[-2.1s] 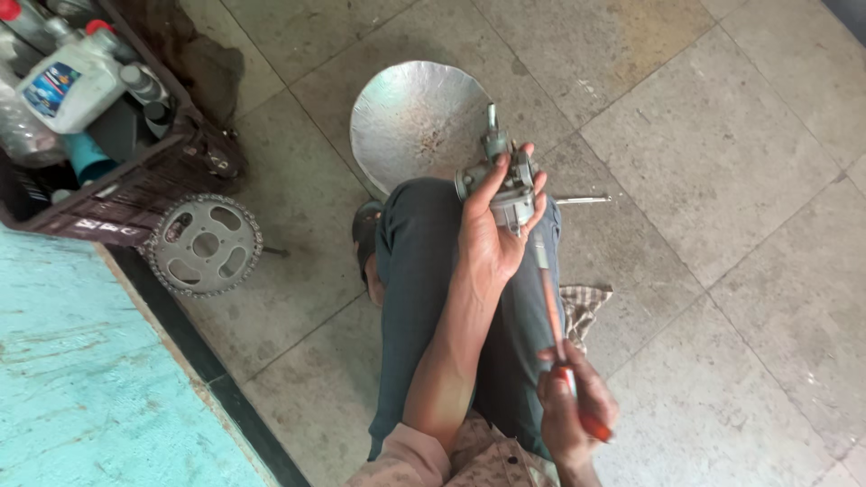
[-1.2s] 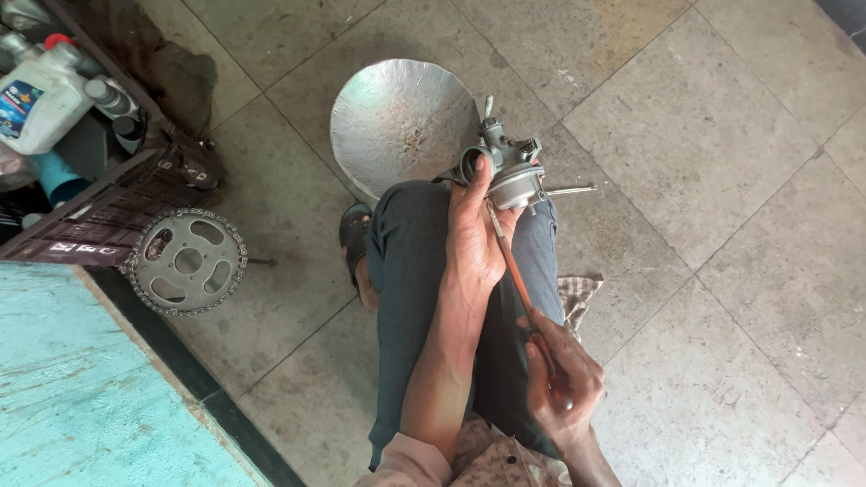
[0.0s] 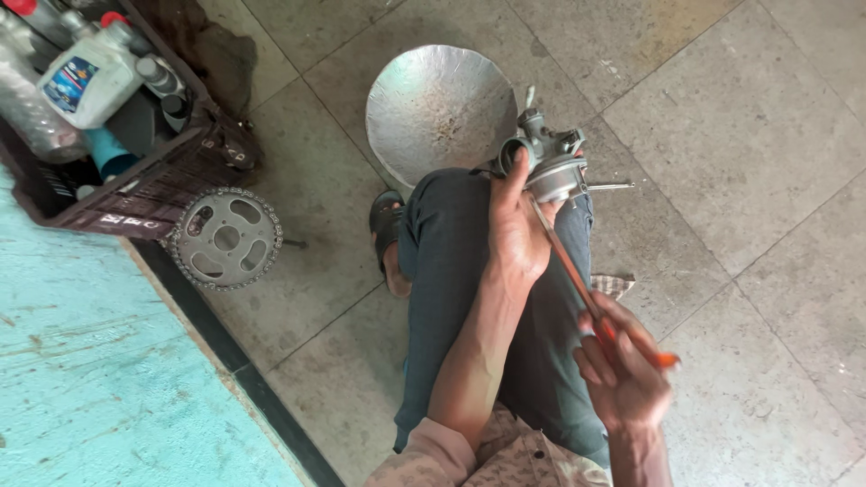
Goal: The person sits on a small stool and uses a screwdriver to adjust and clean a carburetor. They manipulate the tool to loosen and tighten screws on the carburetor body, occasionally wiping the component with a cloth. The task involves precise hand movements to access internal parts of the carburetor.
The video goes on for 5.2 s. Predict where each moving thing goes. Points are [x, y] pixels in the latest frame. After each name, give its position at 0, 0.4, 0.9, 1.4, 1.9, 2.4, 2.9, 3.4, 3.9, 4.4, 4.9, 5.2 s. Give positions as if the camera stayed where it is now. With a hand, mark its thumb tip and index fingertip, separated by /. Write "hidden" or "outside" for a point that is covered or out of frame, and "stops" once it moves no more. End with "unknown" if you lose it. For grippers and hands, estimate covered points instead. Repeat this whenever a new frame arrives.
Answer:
grey metal carburetor: [544, 157] [562, 210] [611, 335] [558, 304] [535, 280] [529, 306] [537, 294] [508, 285] [567, 260] [582, 277] [573, 276] [506, 240]
red T-handle screwdriver: [598, 318] [734, 321] [688, 246] [616, 222] [577, 218] [581, 232] [543, 231] [572, 207] [586, 204] [634, 222] [640, 212] [545, 241]
left hand: [518, 156]/[535, 134] [506, 201]/[560, 168] [585, 320]/[630, 293] [552, 294]/[571, 254] [532, 258]/[588, 272] [520, 310]/[516, 319] [523, 309]/[546, 293] [504, 307]/[535, 278] [554, 280]/[597, 221] [575, 300]/[617, 256] [549, 292]/[602, 253] [670, 335]/[706, 322]
right hand: [627, 340]/[600, 300] [731, 426]/[724, 306] [708, 291]/[660, 220] [661, 274]/[601, 212] [584, 239]/[566, 230] [584, 241]/[577, 232] [558, 255]/[526, 227] [563, 223]/[562, 217] [578, 238]/[579, 225] [803, 76]/[753, 119] [790, 81]/[731, 139] [535, 203]/[524, 188]

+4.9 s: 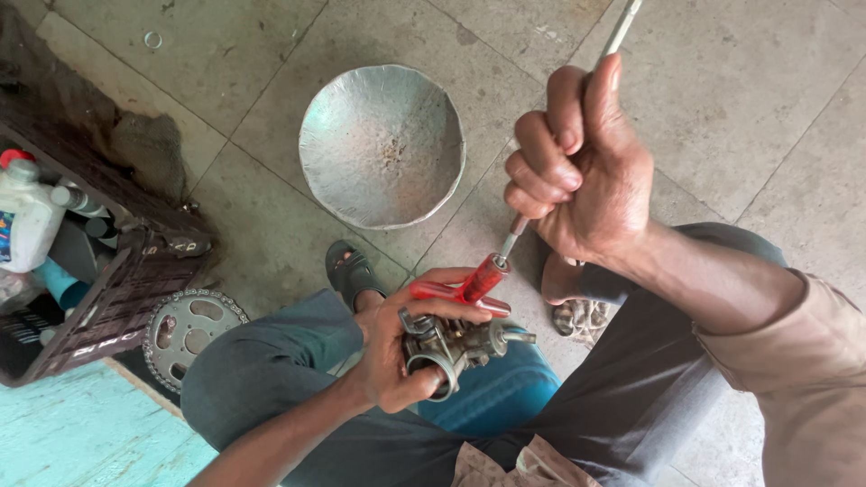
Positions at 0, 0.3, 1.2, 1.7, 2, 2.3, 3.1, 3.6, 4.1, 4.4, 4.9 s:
grey metal carburetor: [451, 348] [374, 320] [344, 249] [281, 178] [197, 210] [191, 229] [350, 219] [238, 195] [190, 227] [180, 236] [179, 251]
red T-handle screwdriver: [494, 268] [419, 307] [431, 223] [469, 201] [452, 221] [440, 229] [399, 124] [430, 158] [462, 275] [436, 304] [416, 312]
left hand: [431, 368]/[476, 313] [608, 357]/[655, 326] [645, 307]/[651, 256] [164, 183]/[272, 143] [104, 219]/[158, 154] [99, 251]/[149, 153] [361, 253]/[358, 181] [189, 191]/[207, 177] [147, 245]/[136, 209] [134, 265]/[138, 218] [139, 285]/[125, 232]
right hand: [627, 57]/[578, 151] [405, 260]/[386, 248] [436, 236]/[412, 241] [444, 169]/[438, 158] [434, 220]/[427, 181] [467, 225]/[392, 172] [364, 255]/[355, 210] [440, 190]/[443, 99] [483, 298]/[496, 276] [450, 317]/[457, 295] [429, 323]/[432, 311]

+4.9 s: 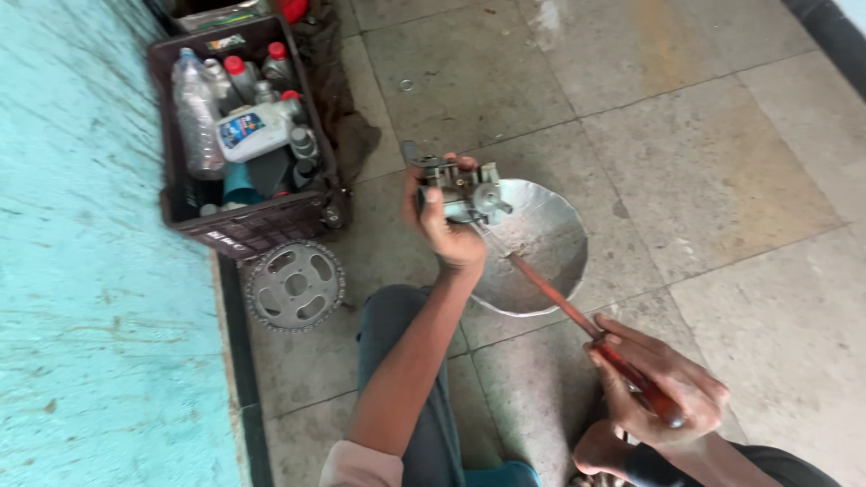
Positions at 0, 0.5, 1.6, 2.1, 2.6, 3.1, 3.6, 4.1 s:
grey metal carburetor: [463, 192] [465, 190] [458, 185] [605, 382] [601, 426] [601, 417] [569, 433] [537, 426]
red T-handle screwdriver: [593, 331] [596, 333] [594, 324] [633, 341] [670, 418] [639, 409] [626, 436] [587, 475]
checked cloth rag: [595, 480] [595, 480] [595, 480] hidden hidden hidden outside [551, 353]
left hand: [433, 193]/[440, 162] [438, 186]/[450, 161] [424, 184]/[435, 140] [599, 368]/[662, 353] [600, 418]/[657, 469] [602, 423]/[610, 445] [574, 450]/[591, 439] [546, 445]/[585, 456]
right hand: [594, 347]/[613, 336] [600, 352]/[623, 338] [606, 354]/[617, 325] [617, 384]/[638, 395] outside outside outside [636, 391]/[640, 334]

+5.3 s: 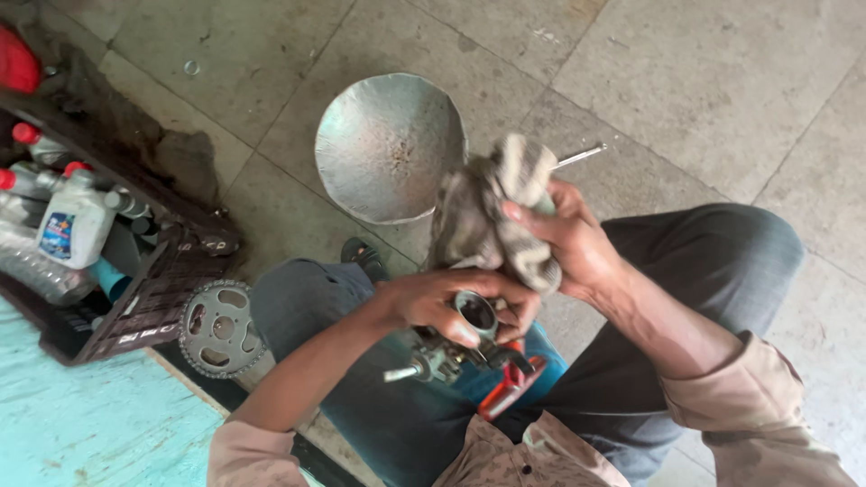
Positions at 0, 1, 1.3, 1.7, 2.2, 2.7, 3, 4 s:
grey metal carburetor: [457, 341] [470, 378] [471, 383] [473, 394] [473, 376] [462, 363] [457, 316] [393, 257]
red T-handle screwdriver: [511, 372] [515, 365] [516, 367] [529, 340] [512, 394] [507, 319] [493, 273] [617, 200]
checked cloth rag: [498, 216] [532, 261] [534, 239] [578, 155] [538, 253] hidden hidden [512, 349]
left hand: [470, 346]/[507, 337] [481, 391]/[505, 366] [483, 395]/[504, 367] [488, 409]/[504, 382] [491, 392]/[542, 354] [475, 371]/[495, 340] [457, 302]/[480, 276] [379, 225]/[389, 212]
right hand: [510, 210]/[497, 195] [566, 260]/[547, 222] [545, 219]/[527, 202] [593, 134]/[566, 132] [553, 277]/[531, 221] unknown

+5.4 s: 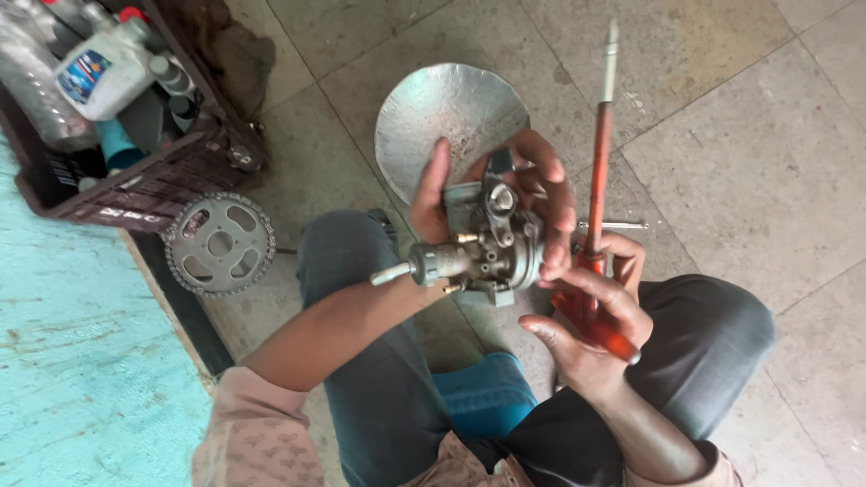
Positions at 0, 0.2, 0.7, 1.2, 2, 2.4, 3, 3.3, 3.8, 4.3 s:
grey metal carburetor: [484, 243] [500, 250] [505, 268] [535, 212] [551, 197] [490, 139] [454, 143] [456, 143] [459, 147] [462, 148]
red T-handle screwdriver: [595, 237] [620, 234] [610, 233] [606, 201] [610, 205] [765, 263] [682, 286] [676, 284] [666, 286] [659, 284]
left hand: [433, 139]/[542, 178] [449, 142]/[562, 194] [462, 158]/[564, 221] [476, 146]/[540, 145] [586, 241]/[522, 136] [514, 174]/[450, 87] [489, 168]/[420, 106] [490, 167]/[425, 110] [491, 165]/[431, 114] [492, 163]/[441, 117]
right hand: [523, 324]/[563, 270] [520, 318]/[569, 281] [525, 317]/[569, 289] [541, 283]/[592, 226] [610, 243]/[623, 216] [774, 307]/[794, 296] [719, 329]/[754, 318] [713, 325]/[751, 319] [699, 324]/[742, 320] [699, 320]/[718, 316]

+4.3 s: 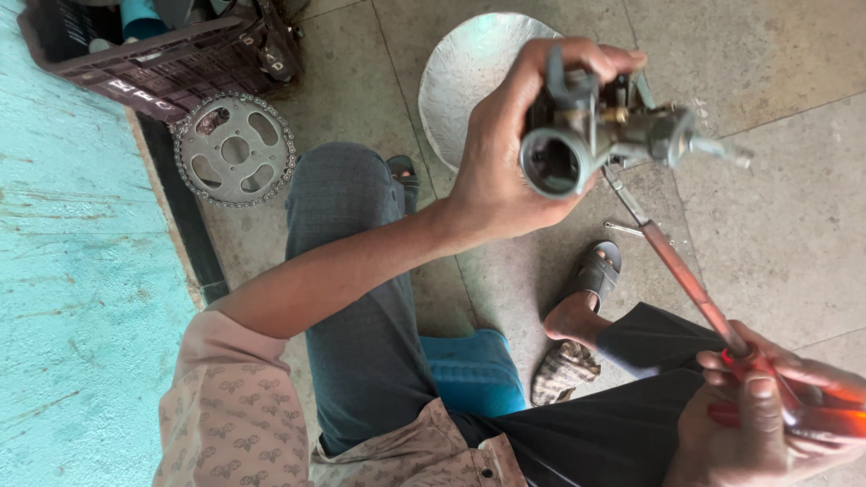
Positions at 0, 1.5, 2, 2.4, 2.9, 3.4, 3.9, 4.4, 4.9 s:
grey metal carburetor: [598, 129] [584, 117] [586, 117] [589, 118] [594, 123] [588, 147] [591, 156] [587, 151] [584, 148]
red T-handle screwdriver: [717, 325] [710, 316] [710, 314] [710, 317] [711, 318] [701, 321] [699, 331] [687, 326] [686, 324]
left hand: [613, 155]/[606, 85] [595, 149]/[582, 68] [595, 148]/[583, 70] [595, 151]/[585, 76] [597, 151]/[595, 73] [599, 150]/[595, 103] [595, 150]/[594, 109] [599, 147]/[585, 97] [597, 143]/[581, 90]
right hand: [755, 371]/[769, 370] [726, 351]/[756, 357] [727, 351]/[757, 355] [724, 346]/[755, 349] [722, 347]/[749, 349] [733, 355]/[722, 308] [701, 356]/[718, 318] [688, 338]/[706, 312] [680, 341]/[709, 319]

